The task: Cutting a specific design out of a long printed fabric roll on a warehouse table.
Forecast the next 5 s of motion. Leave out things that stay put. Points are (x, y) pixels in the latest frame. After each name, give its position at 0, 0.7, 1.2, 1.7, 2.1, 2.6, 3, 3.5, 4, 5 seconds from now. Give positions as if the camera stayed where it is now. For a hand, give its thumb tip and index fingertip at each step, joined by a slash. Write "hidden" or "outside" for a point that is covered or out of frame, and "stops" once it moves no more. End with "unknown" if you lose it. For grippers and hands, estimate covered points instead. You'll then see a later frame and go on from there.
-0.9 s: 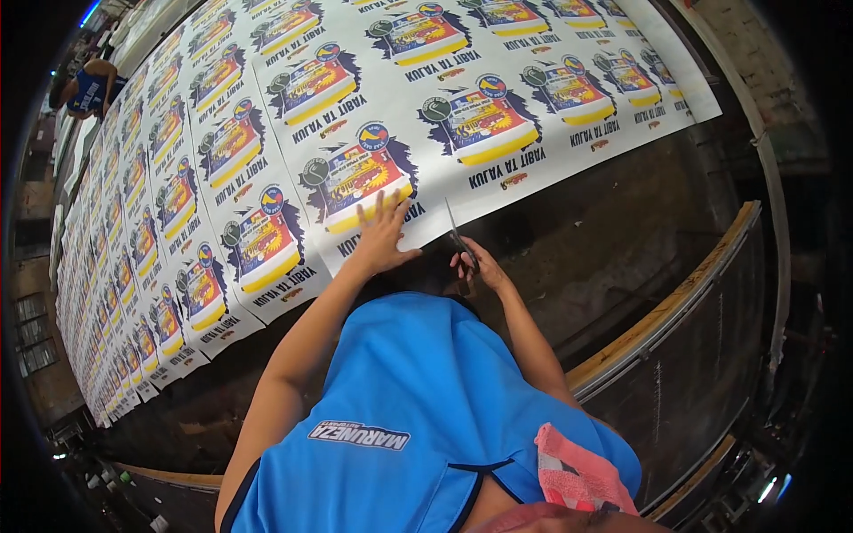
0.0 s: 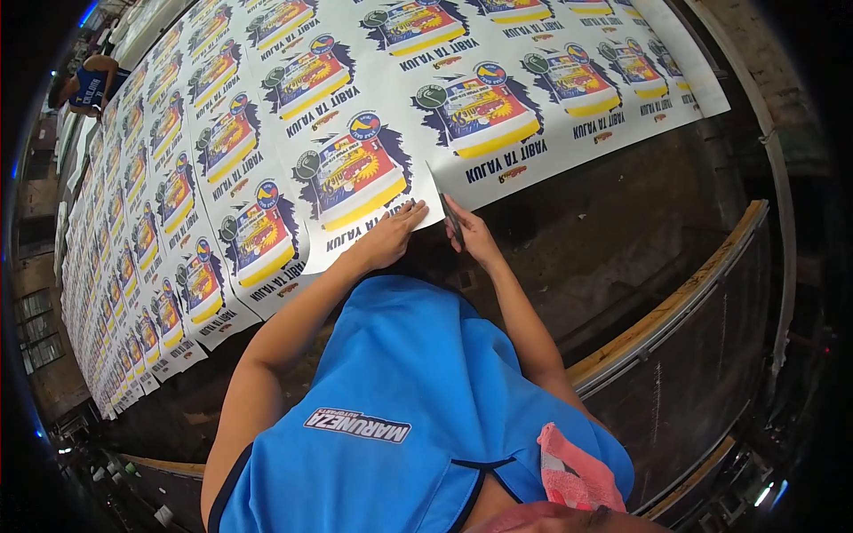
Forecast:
black-handled scissors: (452, 220) (391, 78) outside (429, 29) (612, 141) (564, 189) (577, 183) (560, 141) (516, 69) outside
long white printed fabric sheet: (340, 140) (327, 102) (327, 94) (303, 110) (371, 87) (461, 66) (473, 84) (479, 84) (471, 56) (404, 60)
left hand: (404, 231)/(424, 206) (407, 217)/(423, 215) (413, 208)/(428, 213) (430, 174)/(431, 188) (527, 174)/(527, 142) (523, 187)/(533, 138) (525, 175)/(538, 149) (529, 174)/(548, 143) (539, 167)/(552, 144) (517, 140)/(522, 157)
right hand: (450, 220)/(445, 196) (381, 79)/(380, 65) outside (427, 27)/(416, 21) (608, 134)/(612, 121) (569, 195)/(560, 178) (581, 192)/(572, 173) (559, 135)/(551, 119) (513, 66)/(505, 54) outside

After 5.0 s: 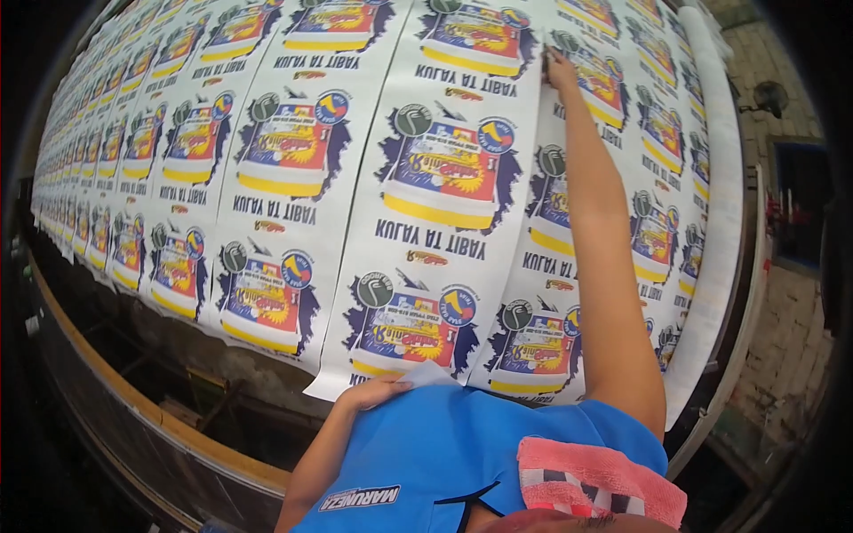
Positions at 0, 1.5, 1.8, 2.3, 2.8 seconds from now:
black-handled scissors: (546, 61) (540, 411) (541, 419) (550, 427) (556, 439)
long white printed fabric sheet: (407, 187) (577, 345) (572, 358) (563, 357) (549, 359)
left hand: (415, 382)/(418, 383) (533, 407)/(554, 384) (540, 419)/(565, 394) (532, 405)/(554, 395) (523, 414)/(548, 405)
right hand: (554, 54)/(552, 44) (531, 426)/(543, 403) (531, 432)/(541, 412) (546, 435)/(555, 419) (555, 445)/(556, 427)

